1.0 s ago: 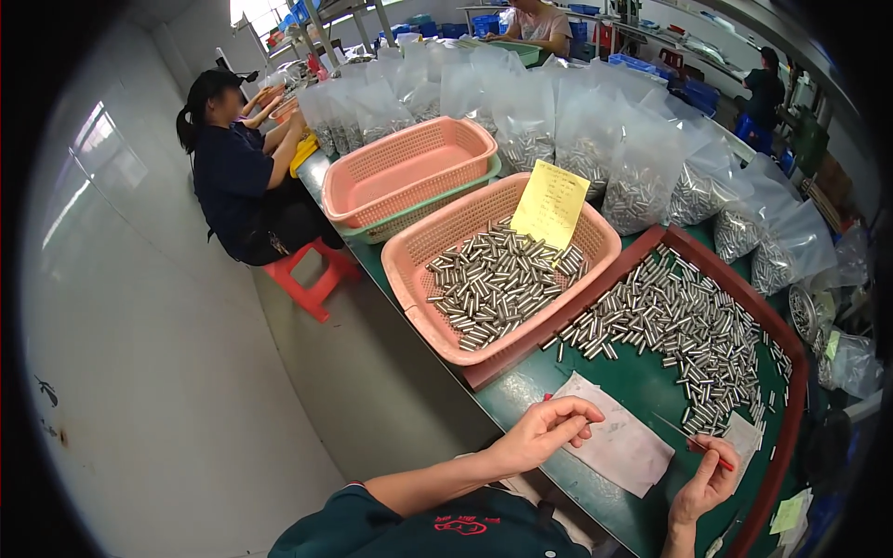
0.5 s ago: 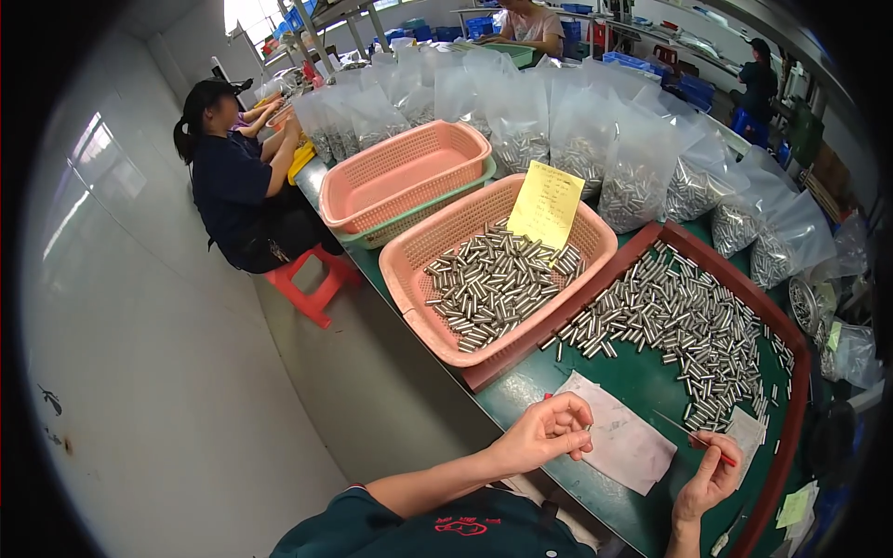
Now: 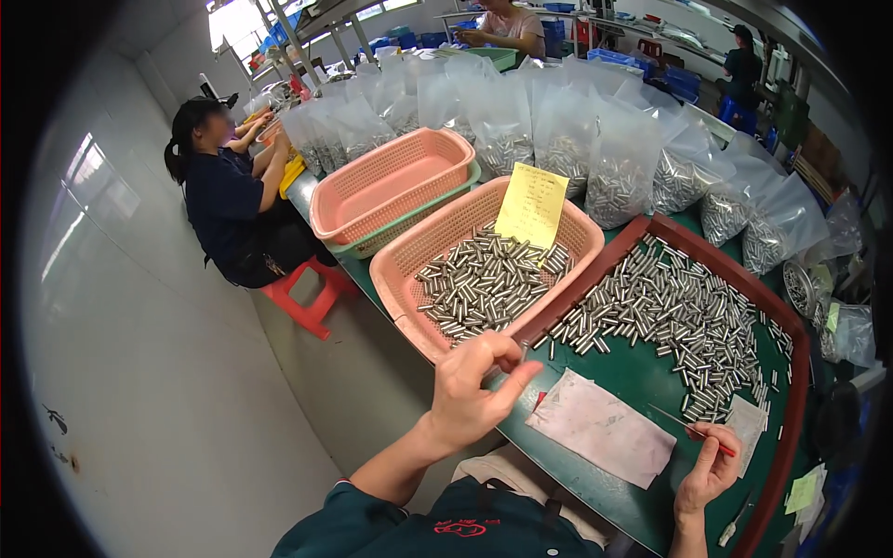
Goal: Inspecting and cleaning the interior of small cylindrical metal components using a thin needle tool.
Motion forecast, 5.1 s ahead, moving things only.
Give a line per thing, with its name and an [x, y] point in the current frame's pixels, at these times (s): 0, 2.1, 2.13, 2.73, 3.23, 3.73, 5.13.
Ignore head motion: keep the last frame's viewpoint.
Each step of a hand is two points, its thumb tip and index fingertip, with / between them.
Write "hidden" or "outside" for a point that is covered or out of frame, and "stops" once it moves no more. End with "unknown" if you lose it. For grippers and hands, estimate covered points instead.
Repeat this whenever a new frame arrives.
red-handled needle file: [694, 431] [678, 454] [679, 453] [694, 444] [693, 436] [698, 435] [695, 427]
small hollow metal cylinder: hidden [602, 347] [602, 346] [631, 342] [659, 383] stops
left hand: [527, 364]/[509, 355] [594, 344]/[604, 336] [594, 345]/[604, 337] [642, 350]/[638, 343] [654, 382]/[657, 378] stops
right hand: [708, 438]/[705, 432] [670, 452]/[679, 450] [671, 452]/[679, 450] [680, 455]/[695, 450] [676, 452]/[692, 446] [687, 451]/[697, 440] [680, 436]/[695, 432]

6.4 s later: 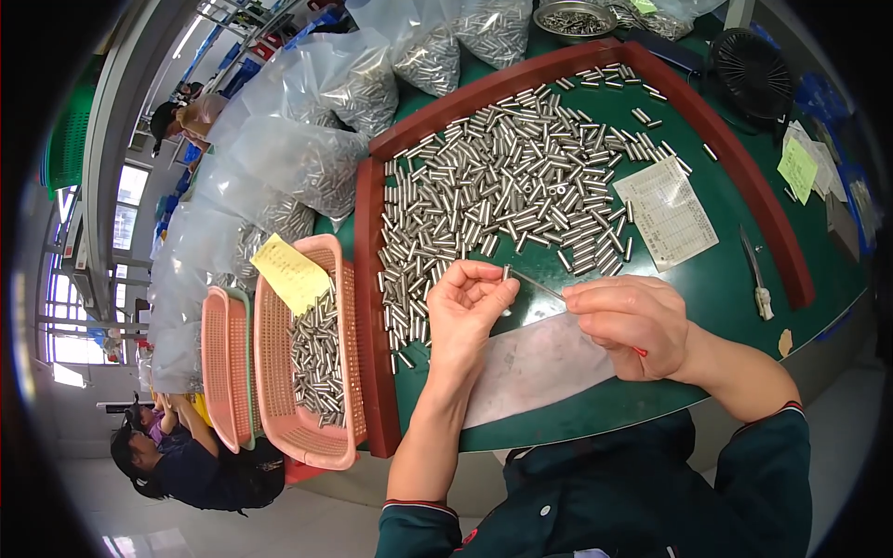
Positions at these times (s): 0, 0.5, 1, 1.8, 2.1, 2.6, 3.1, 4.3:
red-handled needle file: [575, 304] [550, 322] [582, 298] [557, 304] [586, 327] [593, 291] [578, 291] [646, 241]
small hollow metal cylinder: [505, 273] [491, 265] [503, 269] [503, 272] [488, 265] [504, 270] [502, 270] [509, 276]
left hand: [510, 285]/[494, 272] [491, 275]/[482, 268] [497, 276]/[491, 264] [502, 279]/[497, 270] [484, 275]/[479, 266] [491, 274]/[496, 267] stops
right hand: [580, 328]/[581, 322] [563, 368]/[574, 350] [594, 326]/[595, 307] [567, 337]/[569, 323] [574, 346]/[583, 326] [591, 314]/[602, 291] [574, 307]/[584, 292] [645, 238]/[638, 228]

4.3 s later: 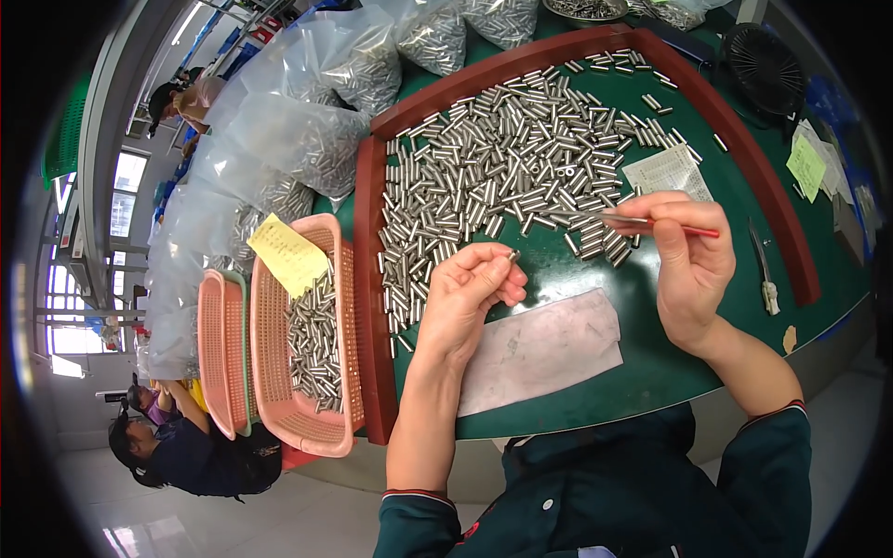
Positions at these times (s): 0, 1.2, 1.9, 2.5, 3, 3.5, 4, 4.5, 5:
red-handled needle file: [659, 225] [591, 313] [599, 292] [602, 282] [601, 288] [597, 296] [560, 392] [568, 395] [564, 404]
small hollow metal cylinder: [513, 257] [448, 421] [442, 457] [460, 446] [462, 445] [467, 449] [452, 412] [485, 373] [492, 377]
left hand: [498, 260]/[506, 254] [450, 422]/[438, 423] [423, 456]/[439, 455] [445, 445]/[459, 447] [449, 444]/[461, 444] [450, 448]/[465, 447] [427, 414]/[449, 407] [463, 371]/[478, 368] [461, 376]/[479, 365]
right hand: [658, 222]/[651, 211] [577, 309]/[588, 304] [611, 276]/[606, 264] [611, 271]/[610, 254] [608, 276]/[609, 262] [595, 295]/[595, 284] [600, 420]/[579, 383] [577, 419]/[568, 396] [571, 431]/[562, 404]

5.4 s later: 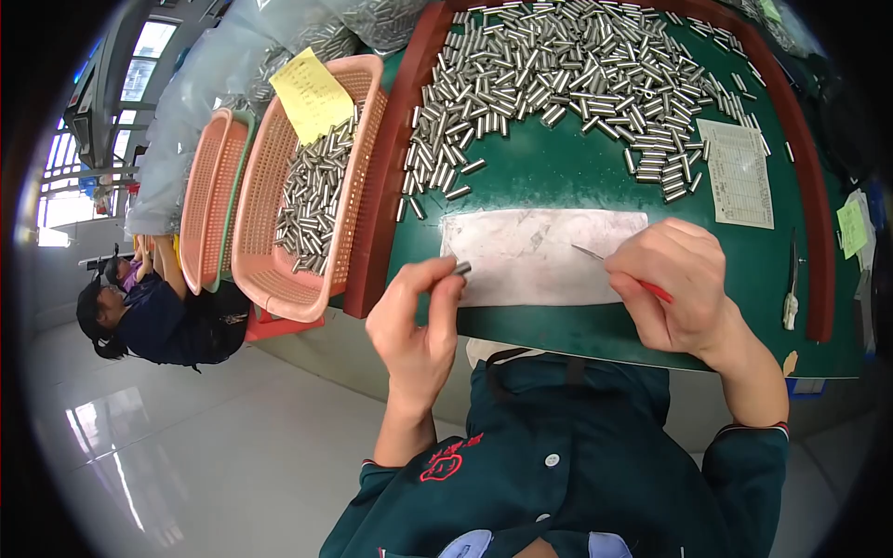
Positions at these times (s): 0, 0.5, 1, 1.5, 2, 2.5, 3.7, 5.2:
red-handled needle file: [624, 273] [620, 269] [625, 260] [626, 262] [622, 264] [620, 268] [630, 242] [621, 227]
small hollow metal cylinder: [460, 269] [470, 295] [450, 303] [464, 287] [478, 271] hidden [409, 352] hidden
left hand: [448, 271]/[444, 264] [480, 302]/[460, 292] [438, 302]/[434, 298] [366, 519]/[415, 511] [468, 278]/[463, 262] [486, 292]/[474, 282] [392, 352]/[410, 354] [295, 216]/[248, 186]
right hand: [610, 276]/[621, 273] [599, 273]/[617, 273] [607, 263]/[618, 262] [625, 262]/[626, 258] [613, 270]/[619, 265] [607, 269]/[616, 263] [636, 247]/[634, 243] [619, 246]/[600, 226]

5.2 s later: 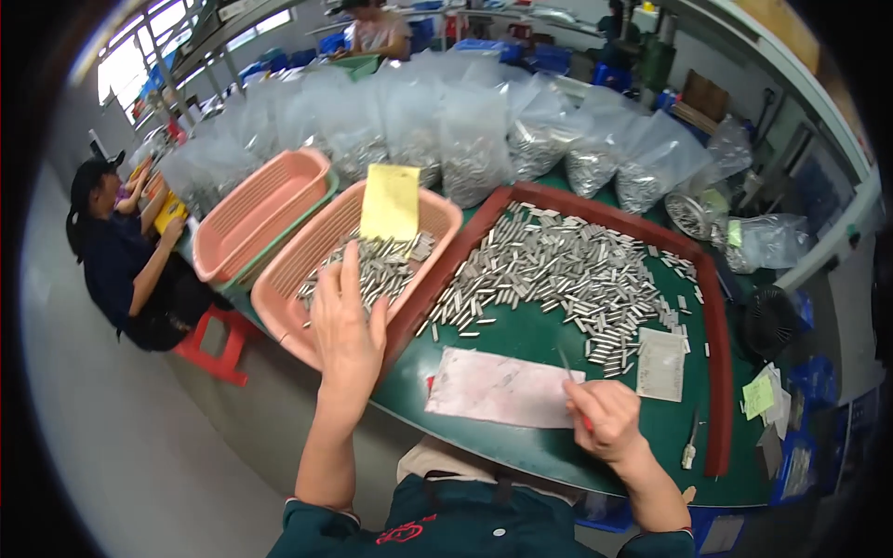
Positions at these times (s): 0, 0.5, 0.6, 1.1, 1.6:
red-handled needle file: [575, 391] [554, 392] stops
left hand: [367, 295]/[356, 251] [546, 309]/[550, 288] [551, 312]/[548, 306] [566, 344]/[532, 338] [551, 319]/[539, 303]
right hand: [570, 403]/[565, 386] [633, 273]/[630, 267] [647, 103]/[656, 118] outside outside

